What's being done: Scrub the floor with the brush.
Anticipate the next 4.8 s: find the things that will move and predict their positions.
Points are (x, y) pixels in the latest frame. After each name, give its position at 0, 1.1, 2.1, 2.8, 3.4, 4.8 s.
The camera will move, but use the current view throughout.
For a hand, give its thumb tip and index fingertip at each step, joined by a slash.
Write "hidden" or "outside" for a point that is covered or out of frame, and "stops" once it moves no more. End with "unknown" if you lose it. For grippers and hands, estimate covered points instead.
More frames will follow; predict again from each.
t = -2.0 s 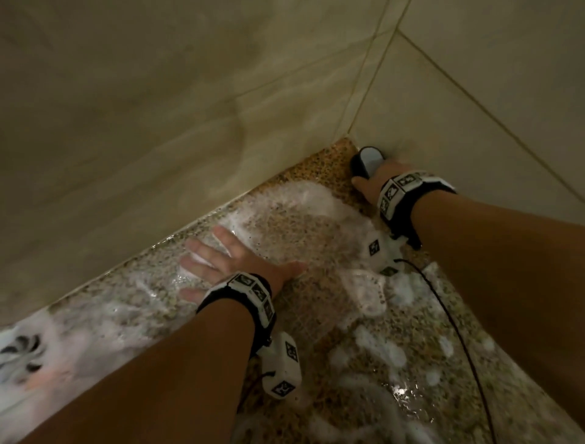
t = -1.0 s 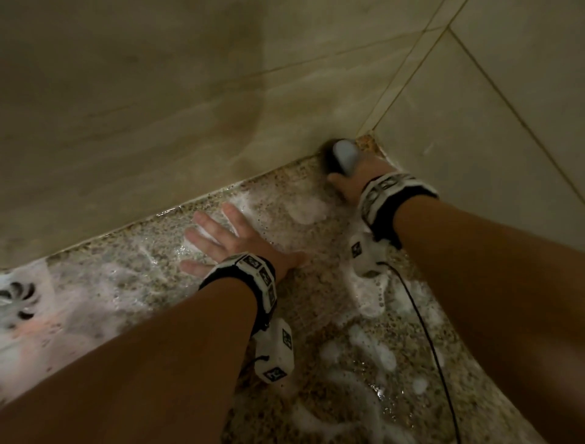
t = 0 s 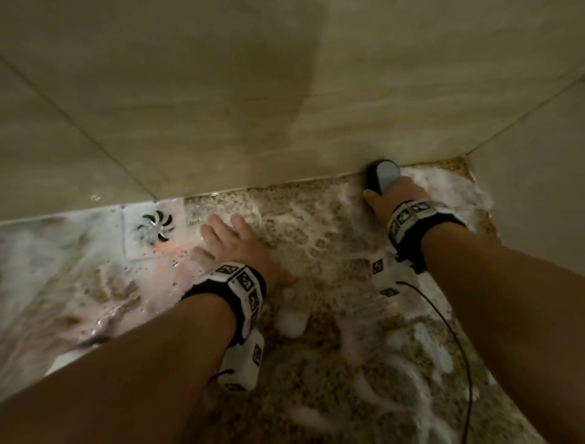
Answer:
black and grey scrub brush: (384, 178) (290, 193) (347, 193) (330, 238) (456, 259) (472, 175)
left hand: (295, 272)/(232, 214) (271, 275)/(221, 227) (277, 284)/(219, 230) (305, 245)/(258, 207) (398, 242)/(319, 194) (399, 252)/(317, 195)
right hand: (366, 191)/(396, 187) (280, 211)/(308, 191) (331, 213)/(367, 201) (322, 256)/(348, 242) (439, 271)/(460, 268) (451, 184)/(472, 206)

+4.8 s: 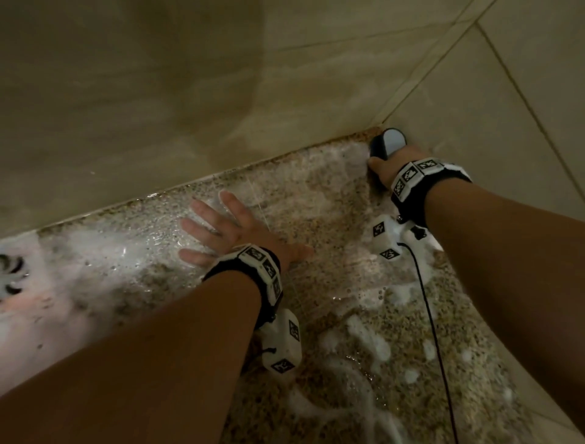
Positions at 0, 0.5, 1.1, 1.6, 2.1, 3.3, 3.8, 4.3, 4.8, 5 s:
black and grey scrub brush: (388, 146) (382, 134) (386, 137) (427, 223) (419, 198) (400, 306) (375, 337) (297, 263) (230, 214) (343, 174)
left hand: (319, 247)/(219, 196) (318, 245)/(218, 197) (319, 247)/(221, 195) (322, 249)/(223, 196) (320, 250)/(226, 195) (319, 254)/(262, 234) (319, 253)/(267, 233) (268, 248)/(197, 193) (213, 283)/(139, 224) (227, 288)/(139, 224)
right hand: (369, 159)/(394, 179) (365, 147)/(392, 154) (367, 145)/(391, 132) (406, 232)/(430, 250) (401, 208)/(420, 213) (384, 321)/(409, 319) (361, 358)/(388, 354) (290, 286)/(319, 262) (225, 235)/(260, 205) (329, 191)/(354, 180)

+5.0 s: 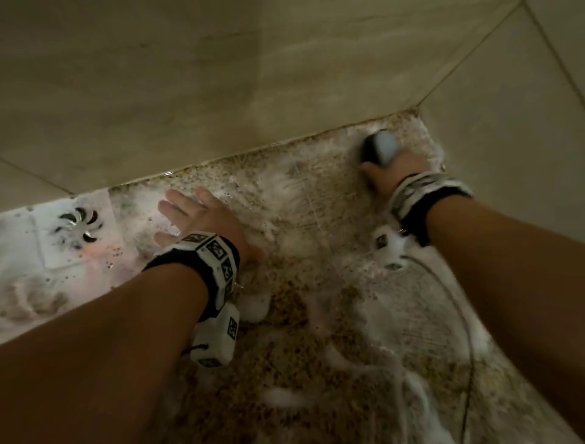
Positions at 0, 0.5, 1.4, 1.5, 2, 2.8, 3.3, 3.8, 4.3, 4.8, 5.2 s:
black and grey scrub brush: (380, 150) (273, 163) (497, 299) (511, 320) (393, 226) (372, 246) (286, 275) (382, 340) (361, 322) (242, 324) (443, 398)
left hand: (270, 251)/(193, 189) (267, 248)/(193, 188) (376, 284)/(350, 212) (371, 291)/(352, 216) (311, 275)/(302, 234) (128, 337)/(45, 298) (119, 352)/outside (122, 351)/outside (120, 353)/outside (131, 352)/(42, 329) (132, 345)/(7, 324)
right hand: (367, 165)/(389, 157) (265, 174)/(288, 169) (474, 299)/(491, 319) (485, 316)/(501, 340) (383, 237)/(407, 229) (353, 265)/(394, 251) (263, 292)/(299, 280) (343, 343)/(378, 357) (334, 336)/(367, 336) (233, 349)/(270, 324) (414, 398)/(446, 420)

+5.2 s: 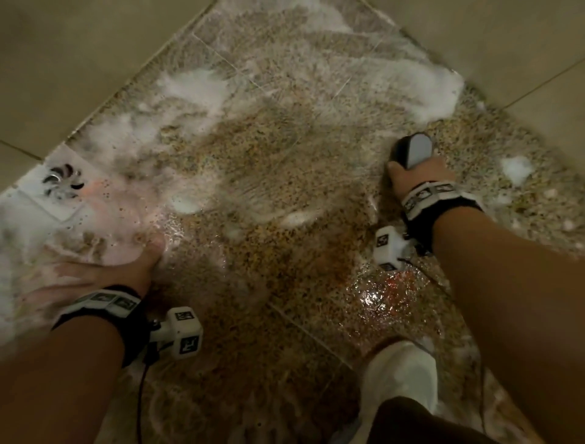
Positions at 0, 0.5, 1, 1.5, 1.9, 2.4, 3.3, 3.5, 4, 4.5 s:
black and grey scrub brush: (414, 152) (316, 179) (214, 209) (392, 193) (368, 221) (404, 202) (119, 233) (105, 225) (225, 162) (480, 128)
left hand: (162, 236)/(61, 268) (151, 246)/(123, 253) (173, 234)/(82, 265) (158, 233)/(116, 260) (160, 236)/(138, 257) (169, 225)/(100, 262) (79, 305)/(63, 284) (66, 318)/(39, 310) (44, 244)/(13, 257) (327, 171)/(288, 158)
right hand: (392, 165)/(426, 171) (302, 197)/(330, 185) (216, 230)/(240, 211) (371, 205)/(402, 209) (351, 235)/(381, 236) (384, 213)/(416, 218) (128, 249)/(126, 214) (121, 243)/(112, 205) (222, 182)/(240, 155) (467, 128)/(510, 123)

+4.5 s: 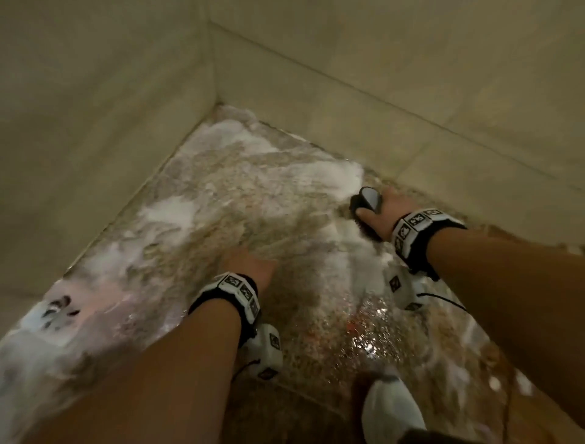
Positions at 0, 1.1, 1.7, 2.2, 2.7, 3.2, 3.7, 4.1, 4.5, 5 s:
black and grey scrub brush: (367, 207) (415, 320) (460, 388) (462, 412) (417, 415) (415, 434) outside outside outside outside
left hand: (277, 256)/(248, 251) (326, 285)/(261, 259) (333, 286)/(262, 260) (294, 271)/(264, 267) (305, 344)/(257, 326) (244, 410)/(277, 371) (259, 387)/(275, 356) (287, 370)/(242, 355) (287, 389)/(262, 382) (313, 407)/(291, 340)
right hand: (358, 209)/(384, 200) (409, 329)/(431, 323) (445, 392)/(478, 396) (448, 411)/(488, 423) (401, 419)/(432, 417) (402, 437)/outside outside outside outside outside

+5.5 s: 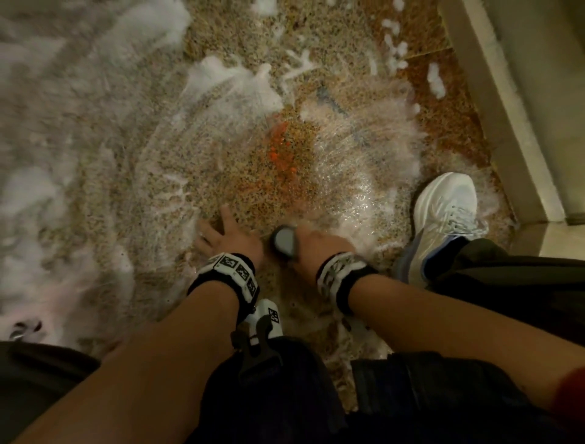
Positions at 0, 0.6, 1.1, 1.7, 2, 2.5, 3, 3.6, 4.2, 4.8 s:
black and grey scrub brush: (284, 243) (304, 197) (271, 205) (287, 156) (288, 125) (279, 122) (382, 98) (345, 85) (268, 81) (253, 124)
left hand: (251, 230)/(222, 207) (243, 202)/(189, 227) (227, 193)/(176, 223) (198, 183)/(162, 230) (204, 177)/(156, 229) stops
right hand: (291, 256)/(297, 233) (306, 215)/(320, 192) (276, 218)/(283, 187) (288, 172)/(299, 143) (284, 143)/(305, 113) (278, 138)/(296, 113) (358, 110)/(392, 99) (330, 102)/(353, 87) (266, 98)/(281, 69) (254, 139)/(266, 113)

